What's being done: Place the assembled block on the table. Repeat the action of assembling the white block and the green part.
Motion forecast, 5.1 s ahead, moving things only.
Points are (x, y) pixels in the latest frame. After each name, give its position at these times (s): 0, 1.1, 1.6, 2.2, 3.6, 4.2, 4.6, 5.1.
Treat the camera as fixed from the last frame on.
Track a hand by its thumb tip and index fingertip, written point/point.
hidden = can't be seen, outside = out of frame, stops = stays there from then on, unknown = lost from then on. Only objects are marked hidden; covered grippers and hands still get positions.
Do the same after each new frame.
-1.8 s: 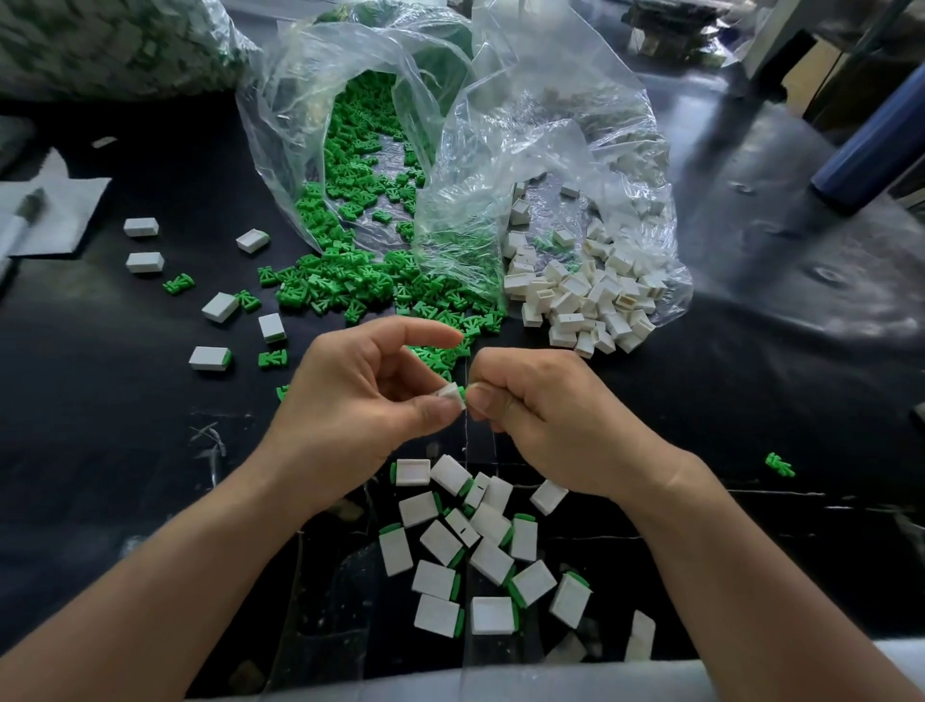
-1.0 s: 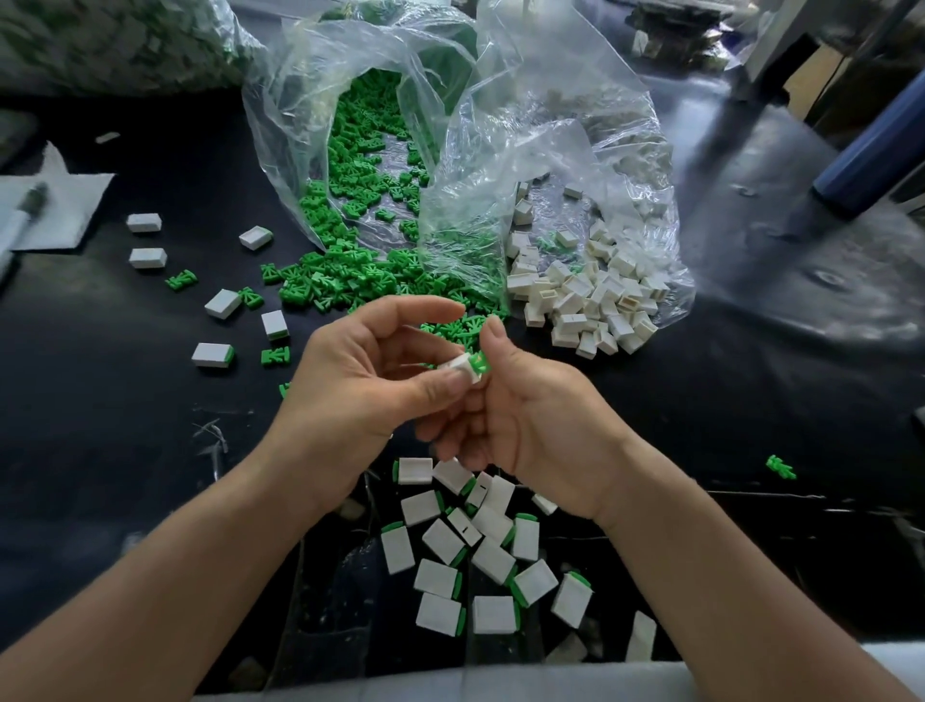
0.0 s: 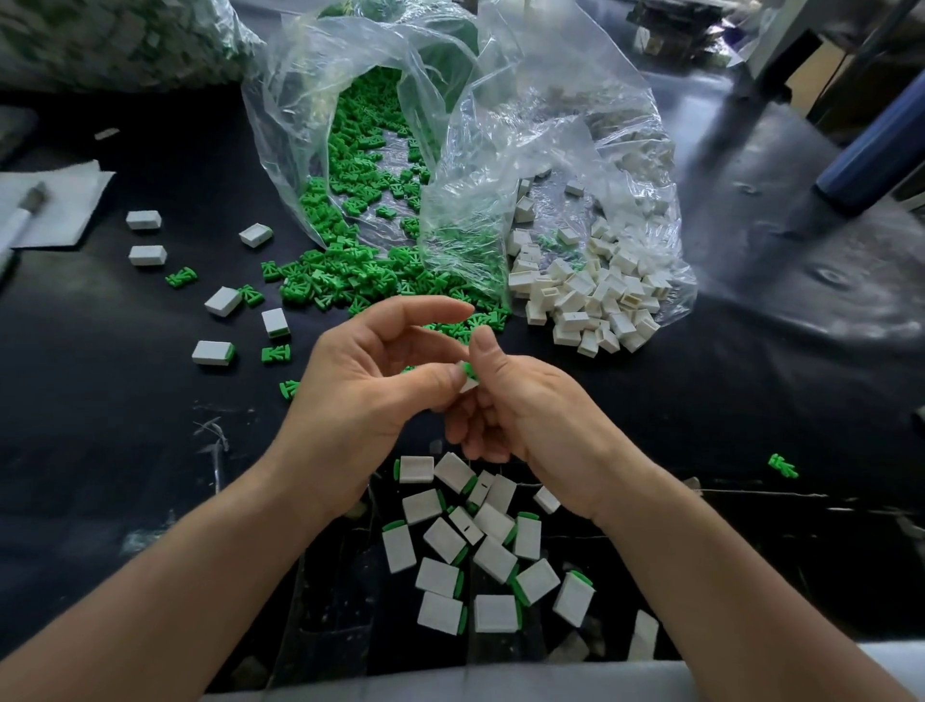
white rectangular block: (465, 381) (460, 389) (462, 384) (461, 365) (493, 585) stops
green plastic clip: (468, 369) hidden hidden (464, 346) (472, 579) stops
white rectangular block: hidden hidden hidden hidden (610, 334) (560, 316) (457, 371) (435, 354)
left hand: (485, 383)/(485, 316) (468, 395)/(480, 330) (462, 393)/(479, 326) (459, 363)/(460, 321) (481, 369)/(489, 375) (452, 355)/(460, 348) (463, 366)/(459, 338) (448, 351)/(438, 320)
right hand: (475, 329)/(437, 414) (461, 345)/(441, 408) (455, 327)/(427, 420) (474, 326)/(475, 352) (605, 329)/(601, 301) (546, 330)/(560, 311) (444, 387)/(447, 362) (470, 358)/(454, 314)

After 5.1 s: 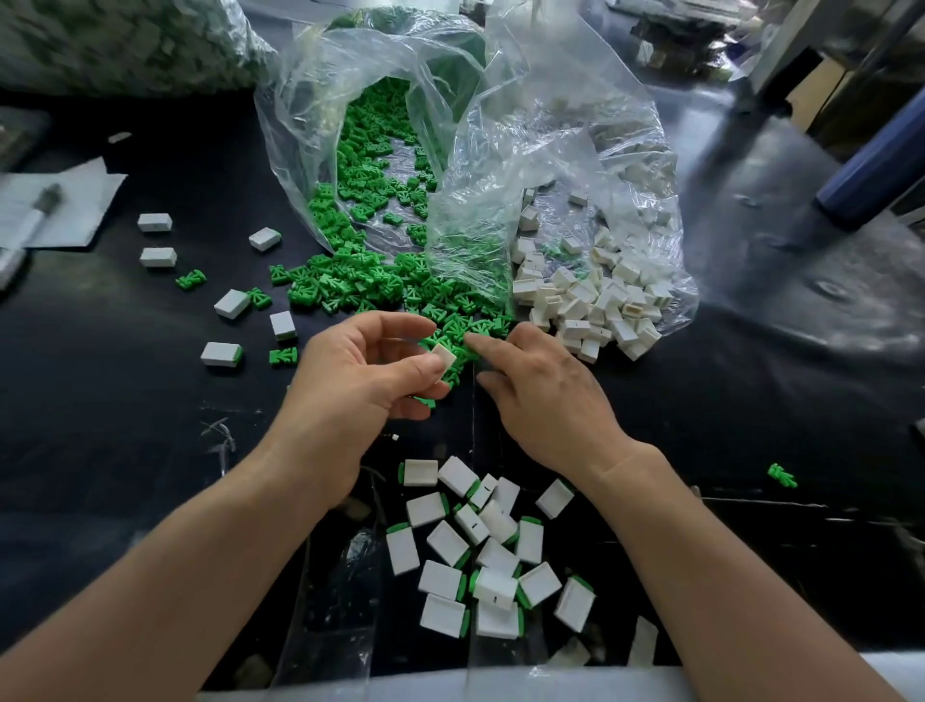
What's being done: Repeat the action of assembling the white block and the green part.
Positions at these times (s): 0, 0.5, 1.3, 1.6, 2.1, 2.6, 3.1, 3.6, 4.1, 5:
white rectangular block: (441, 359) (447, 363) (457, 377) (457, 382) (454, 401) (454, 408) (469, 373) (480, 379) (470, 388) (474, 392)
green plastic clip: hidden (497, 368) (469, 371) (468, 376) (465, 402) (474, 387) (484, 369) (486, 370) (474, 378) (477, 375)
left hand: (453, 356)/(444, 326) (456, 363)/(454, 350) (473, 382)/(465, 357) (472, 388)/(466, 352) (473, 408)/(482, 336) (475, 425)/(487, 331) (481, 388)/(483, 321) (482, 382)/(487, 317) (470, 378)/(485, 322) (466, 391)/(478, 323)
right hand: (474, 364)/(458, 320) (488, 370)/(478, 352) (467, 364)/(458, 364) (467, 370)/(474, 406) (468, 394)/(480, 417) (462, 404)/(477, 425) (486, 330)/(433, 420) (483, 332)/(449, 410) (477, 333)/(448, 416) (456, 345)/(448, 391)

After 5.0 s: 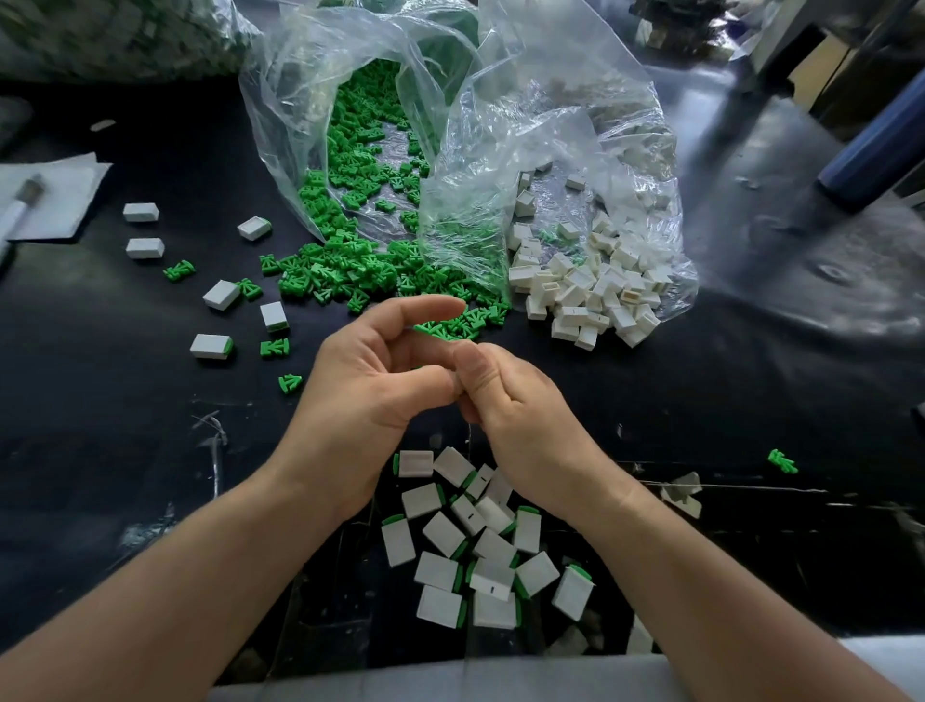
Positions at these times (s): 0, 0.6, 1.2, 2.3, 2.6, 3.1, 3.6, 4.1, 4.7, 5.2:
white rectangular block: (469, 381) (471, 383) (463, 382) (491, 545) stops
green plastic clip: (472, 364) (474, 362) (472, 366) (513, 544) stops
white rectangular block: hidden hidden hidden hidden (593, 315) (540, 314) (447, 369) (429, 345) (441, 349) (449, 361)
green plastic clip: hidden hidden hidden hidden hidden hidden hidden (468, 379) (488, 349) (472, 352)
left hand: (461, 381)/(472, 310) (477, 376)/(474, 308) (470, 374)/(460, 309) (489, 384)/(496, 364) (454, 354)/(463, 340) (455, 354)/(460, 332) (455, 368)/(458, 334) (428, 349)/(436, 331) (437, 359)/(443, 340) (452, 368)/(461, 348)
right hand: (450, 334)/(442, 380) (481, 316)/(441, 411) (459, 346)/(460, 352) (557, 311)/(553, 304) (578, 311)/(575, 281) (532, 314)/(527, 302) (465, 340)/(456, 349) (464, 374)/(454, 356) (479, 341)/(479, 342) (469, 350)/(476, 328)

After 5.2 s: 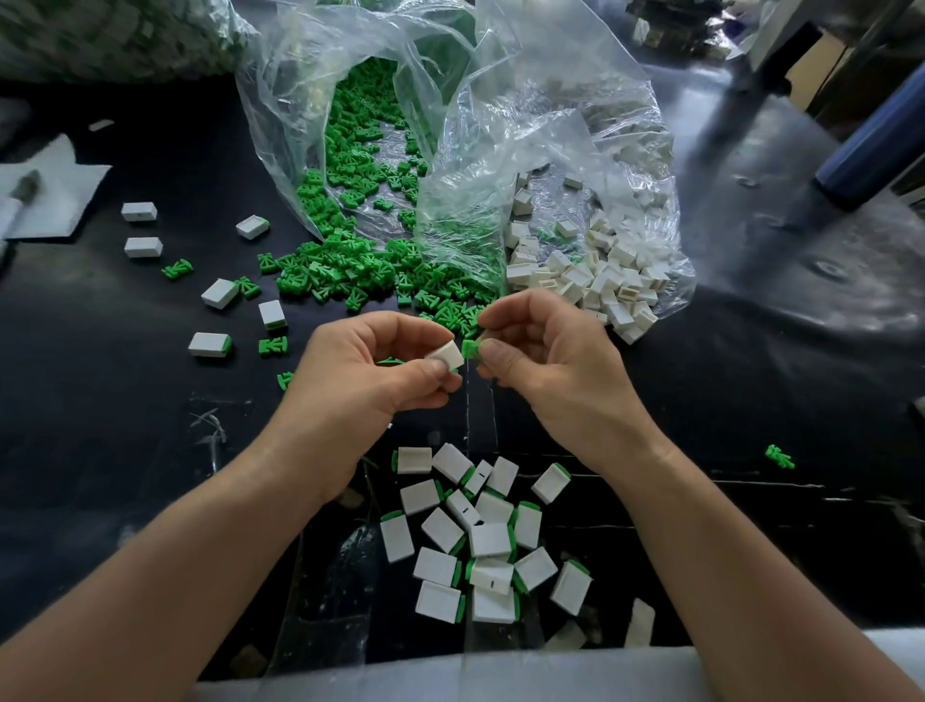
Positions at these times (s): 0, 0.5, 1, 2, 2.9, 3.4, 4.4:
white rectangular block: (447, 358) (450, 365) (451, 360) (461, 356) (468, 357) (461, 375) hidden
left hand: (450, 365)/(459, 345) (467, 369)/(468, 350) (464, 369)/(454, 329) (470, 367)/(467, 304) (473, 365)/(479, 314) (464, 369)/(480, 327) (473, 379)/(478, 316)
right hand: (467, 347)/(474, 324) (460, 356)/(463, 337) (461, 346)/(469, 387) (510, 301)/(473, 381) (474, 322)/(437, 393) (461, 328)/(440, 395) (451, 330)/(444, 396)

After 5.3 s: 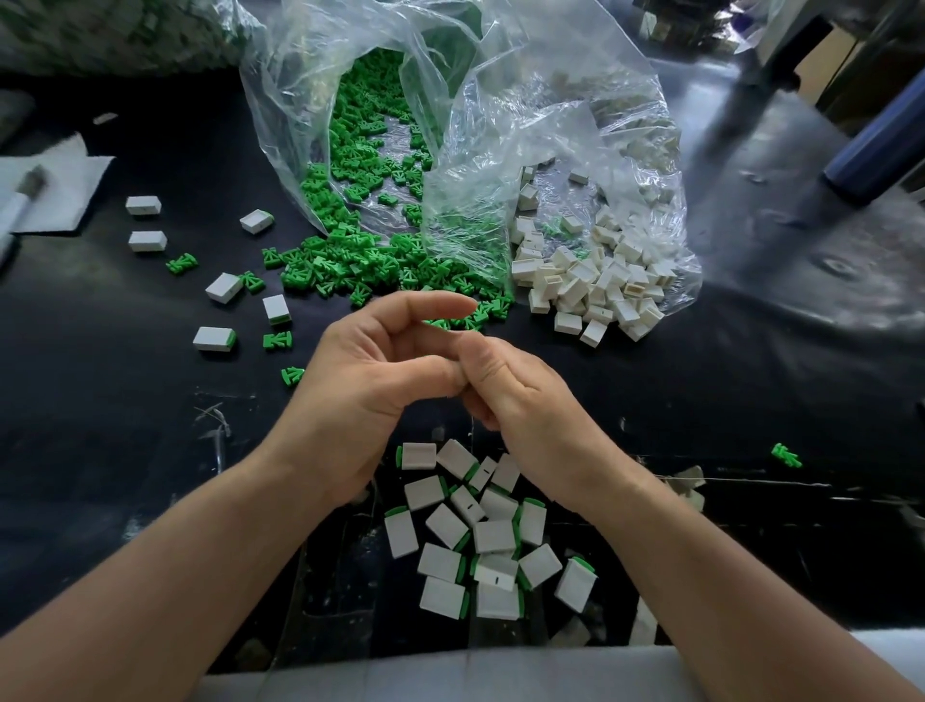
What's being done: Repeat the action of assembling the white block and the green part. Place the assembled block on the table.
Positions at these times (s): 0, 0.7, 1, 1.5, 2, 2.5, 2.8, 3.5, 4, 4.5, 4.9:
white rectangular block: hidden (465, 361) (468, 367) (510, 496) stops
green plastic clip: hidden (472, 347) (478, 356) (484, 420) (490, 489) stops
white rectangular block: (594, 333) hidden hidden hidden (591, 331) (460, 359) (470, 355) (458, 360) stops
green plastic clip: hidden hidden hidden hidden hidden hidden hidden (493, 342) (488, 335) (474, 352) (476, 353)
left hand: (486, 396)/(486, 314) (472, 375)/(475, 312) (478, 376)/(477, 313) (516, 407)/(522, 378) (461, 353)/(470, 346) (468, 380)/(468, 329) (476, 368)/(470, 352) (458, 358)/(466, 347) (457, 357)/(461, 345) (464, 362)/(464, 348) (474, 363)/(468, 346)
right hand: (456, 325)/(450, 396) (469, 342)/(468, 350) (470, 347)/(477, 360) (548, 311)/(544, 318) (576, 326)/(580, 320) (448, 372)/(443, 360) (443, 370)/(467, 362) (493, 341)/(475, 300) (484, 334)/(475, 315) (471, 351)/(470, 342) (472, 342)/(468, 361)

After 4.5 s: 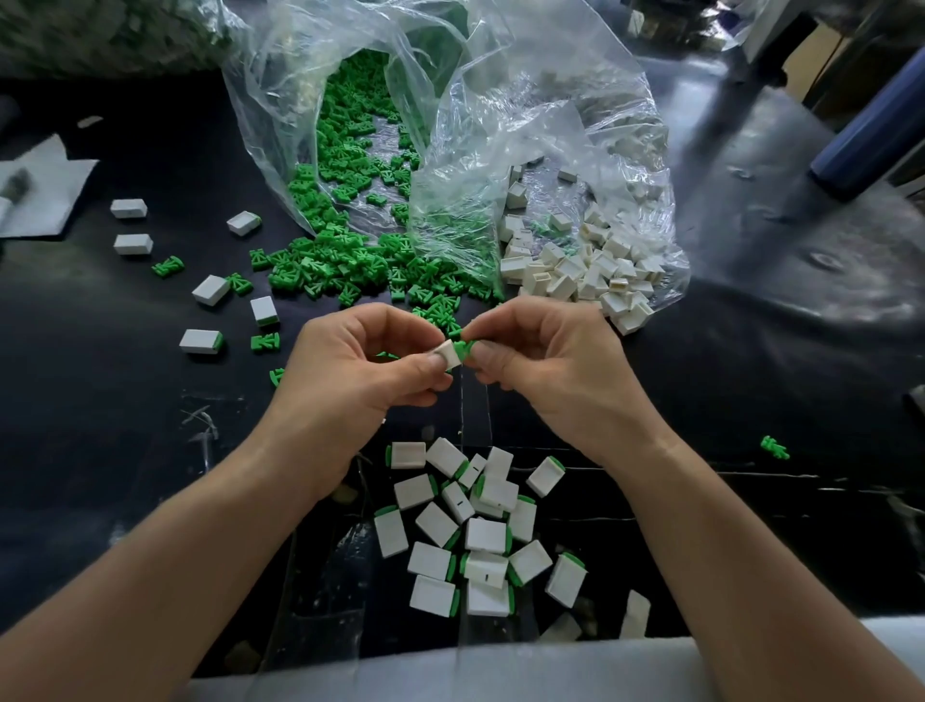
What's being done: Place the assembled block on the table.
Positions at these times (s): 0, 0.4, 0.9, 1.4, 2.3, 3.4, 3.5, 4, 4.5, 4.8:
white rectangular block: (447, 356) (449, 354) (442, 374) (454, 355) (461, 353) (453, 375) (453, 376) (458, 372) (463, 369) (451, 358)
green plastic clip: (461, 350) (463, 351) (455, 369) (474, 344) (468, 347) hidden hidden hidden (471, 350) (457, 344)
left hand: (452, 360)/(451, 346) (461, 361)/(455, 344) (459, 378)/(450, 318) (467, 370)/(459, 298) (464, 353)/(461, 288) (460, 371)/(466, 305) (459, 373)/(468, 302) (452, 384)/(468, 308) (461, 359)/(463, 297) (465, 371)/(458, 299)
right hand: (458, 349)/(456, 340) (459, 340)/(455, 359) (456, 355)/(465, 386) (468, 308)/(475, 369) (467, 308)/(431, 386) (452, 329)/(427, 396) (443, 326)/(427, 396) (434, 329)/(421, 395) (485, 289)/(439, 410) (461, 328)/(462, 345)

